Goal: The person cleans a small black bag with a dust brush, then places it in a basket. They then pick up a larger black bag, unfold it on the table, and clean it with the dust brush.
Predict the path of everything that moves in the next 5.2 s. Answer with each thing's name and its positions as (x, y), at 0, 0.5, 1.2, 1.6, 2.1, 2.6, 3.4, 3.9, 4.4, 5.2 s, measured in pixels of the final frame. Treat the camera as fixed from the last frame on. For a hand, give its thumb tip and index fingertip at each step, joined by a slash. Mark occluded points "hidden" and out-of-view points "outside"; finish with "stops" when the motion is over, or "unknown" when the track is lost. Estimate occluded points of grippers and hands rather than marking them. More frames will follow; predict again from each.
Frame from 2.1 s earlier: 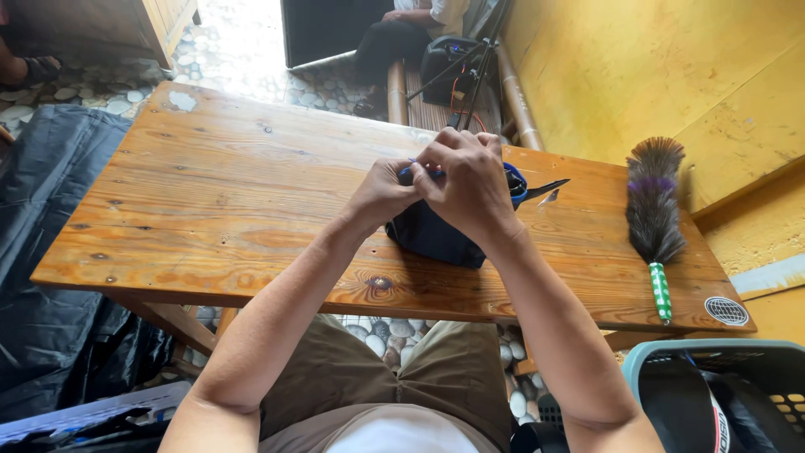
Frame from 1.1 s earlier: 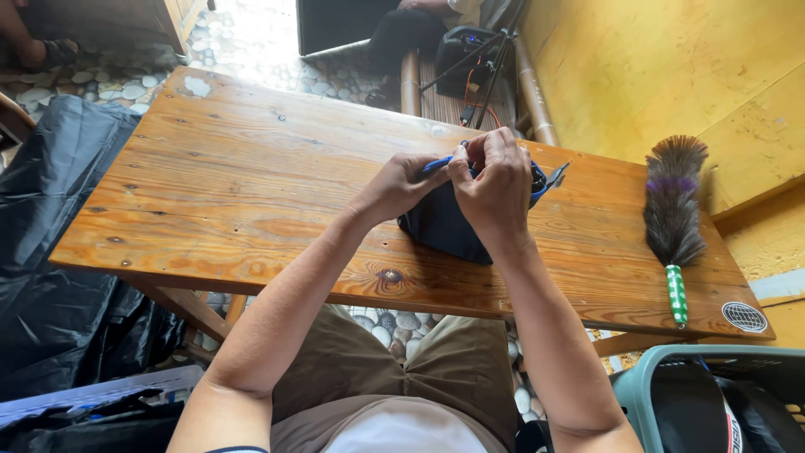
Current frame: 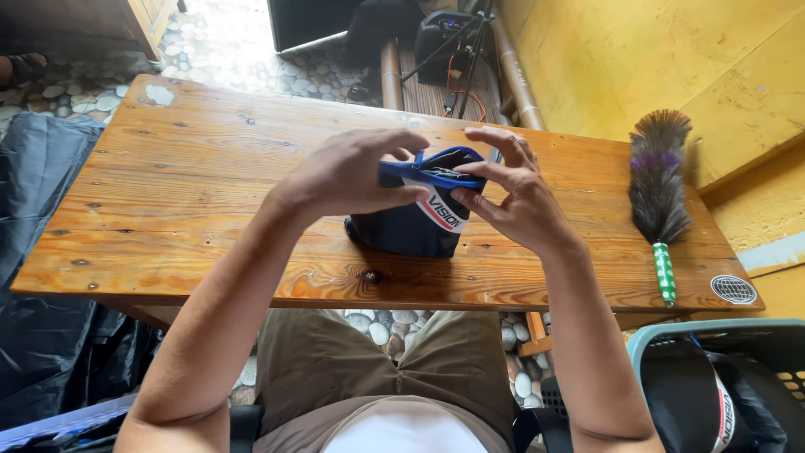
left hand: (417, 197)/(427, 147) (445, 190)/(449, 159) (445, 181)/(443, 176) (442, 183)/(437, 184) (444, 182)/(432, 187) (450, 198)/(446, 173) (449, 194)/(445, 178) (448, 195)/(444, 179) (443, 189)/(440, 176) (443, 177)/(445, 170)
right hand: (454, 197)/(453, 175) (458, 193)/(453, 176) (464, 189)/(463, 159) (464, 182)/(464, 171) (459, 173)/(462, 180) (464, 175)/(462, 178) (463, 195)/(469, 171) (464, 191)/(465, 179) (462, 183)/(458, 166) (461, 185)/(460, 152)

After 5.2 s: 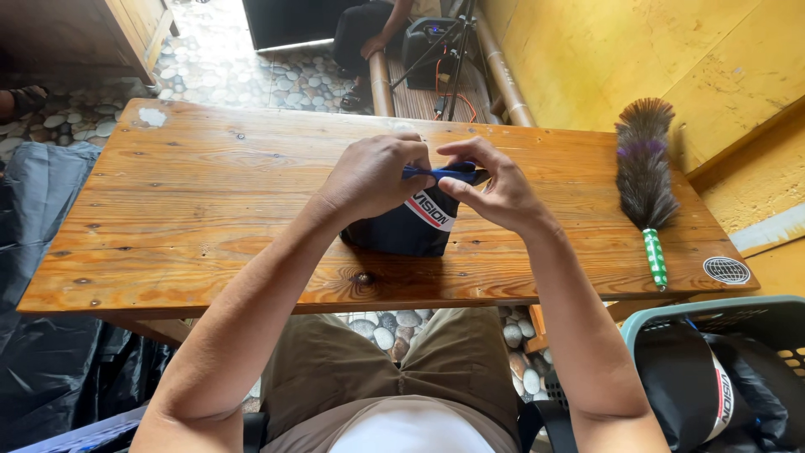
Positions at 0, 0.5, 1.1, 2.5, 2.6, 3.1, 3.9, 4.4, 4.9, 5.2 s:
left hand: (425, 178)/(426, 171) (425, 183)/(419, 155) (415, 182)/(415, 168) (410, 185)/(411, 170) (409, 182)/(414, 171) (414, 190)/(406, 171) (420, 186)/(419, 155) (425, 176)/(422, 171) (388, 166)/(398, 154) (381, 163)/(391, 152)
right hand: (442, 184)/(439, 152) (438, 186)/(438, 171) (437, 184)/(439, 168) (437, 185)/(437, 171) (438, 185)/(437, 171) (438, 184)/(436, 171) (437, 186)/(438, 172) (437, 189)/(433, 165) stops

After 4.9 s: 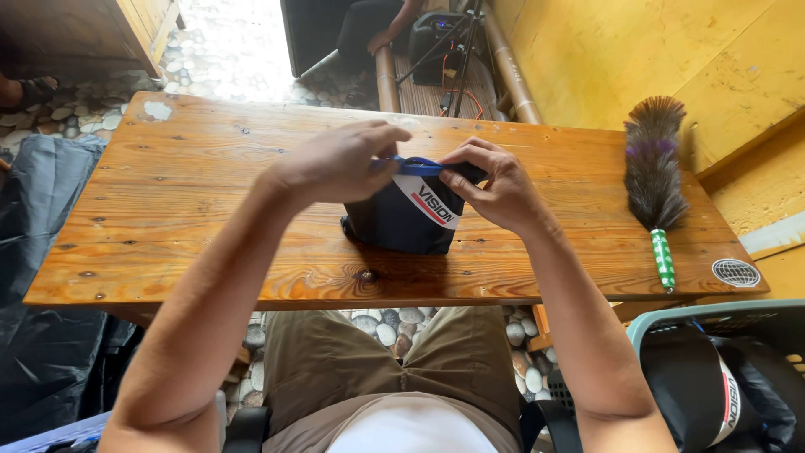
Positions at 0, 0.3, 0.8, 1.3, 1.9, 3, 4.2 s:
small black zip pouch with VISION stripe: (405, 208) (403, 205) (404, 205) (402, 208) (406, 214) (412, 220) (434, 180)
left hand: (394, 163)/(404, 150) (387, 159)/(397, 148) (389, 155)/(393, 158) (388, 155)/(408, 156) (423, 152)/(454, 153) (435, 161)/(473, 153) (431, 187)/(406, 158)
right hand: (442, 176)/(437, 165) (444, 174)/(439, 164) (443, 176)/(438, 165) (442, 177)/(437, 167) (444, 179)/(437, 147) (443, 186)/(472, 172) (487, 171)/(489, 176)

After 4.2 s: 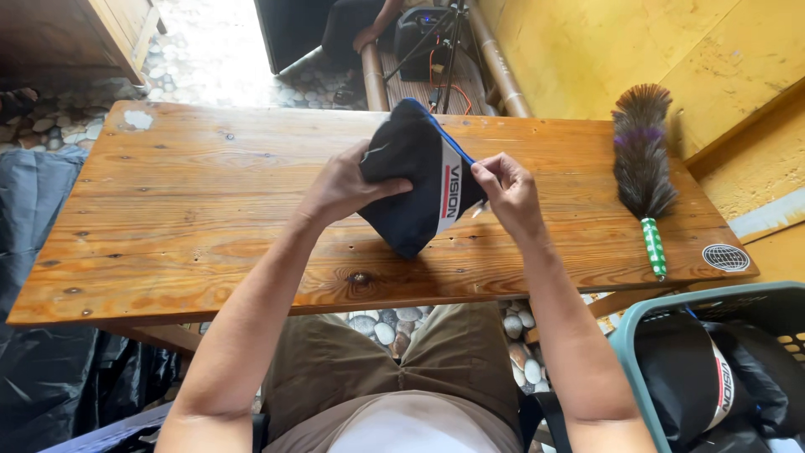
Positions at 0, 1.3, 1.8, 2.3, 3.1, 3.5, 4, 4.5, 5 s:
small black zip pouch with VISION stripe: (421, 179) (428, 188) (428, 189) (424, 186) (429, 178) (423, 180) (458, 205) (468, 211) (504, 217)
feather duster with green handle: (644, 172) (644, 172) (644, 172) (644, 172) (515, 150) (478, 180) (558, 206) (620, 161) (626, 177)
left hand: (417, 186)/(392, 157) (393, 145)/(387, 164) (393, 151)/(392, 165) (414, 162)/(397, 159) (391, 137)/(386, 155) (425, 137)/(407, 147) (434, 227)/(449, 183) (422, 234)/(447, 191) (476, 202)/(458, 198)
right hand: (474, 167)/(476, 172) (452, 179)/(468, 187) (450, 175)/(463, 185) (492, 147)/(480, 154) (541, 232)/(536, 213) (541, 272)/(530, 235) (652, 261)/(628, 241) (624, 233)/(629, 205) (545, 224)/(563, 183)

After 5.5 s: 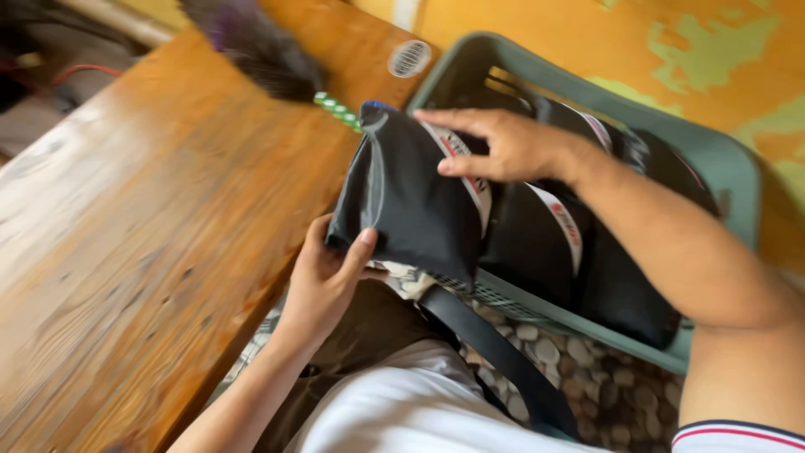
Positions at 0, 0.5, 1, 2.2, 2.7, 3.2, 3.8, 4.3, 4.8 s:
small black zip pouch with VISION stripe: (413, 195) (641, 245) (652, 283) hidden hidden hidden hidden hidden hidden
feather duster with green handle: (267, 53) (267, 53) (267, 53) (255, 49) outside (282, 23) (273, 22) hidden hidden
left hand: (369, 231)/(357, 217) (602, 278)/(567, 257) (616, 349)/(586, 294) outside outside outside outside outside outside
right hand: (439, 173)/(415, 114) (676, 220)/(650, 182) (672, 267)/(659, 231) (302, 128)/(304, 89) outside (343, 79)/(345, 63) (360, 67)/(346, 25) (154, 186)/(155, 147) (173, 172)/(172, 139)

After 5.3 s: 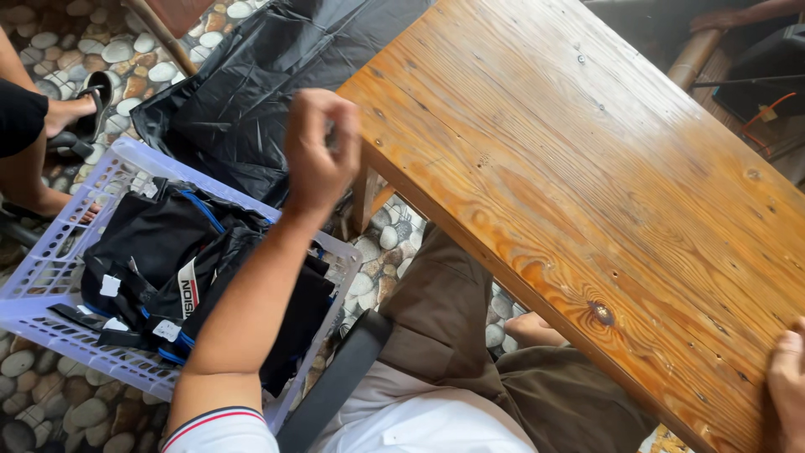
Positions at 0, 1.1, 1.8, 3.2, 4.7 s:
large black fabric bag: (258, 94) (258, 94) (290, 34) (270, 8) (443, 106)
left hand: (353, 112)/(353, 116) (301, 149)/(301, 151) (255, 136)/(252, 144) (241, 85)/(230, 94) (186, 178)/(193, 164)

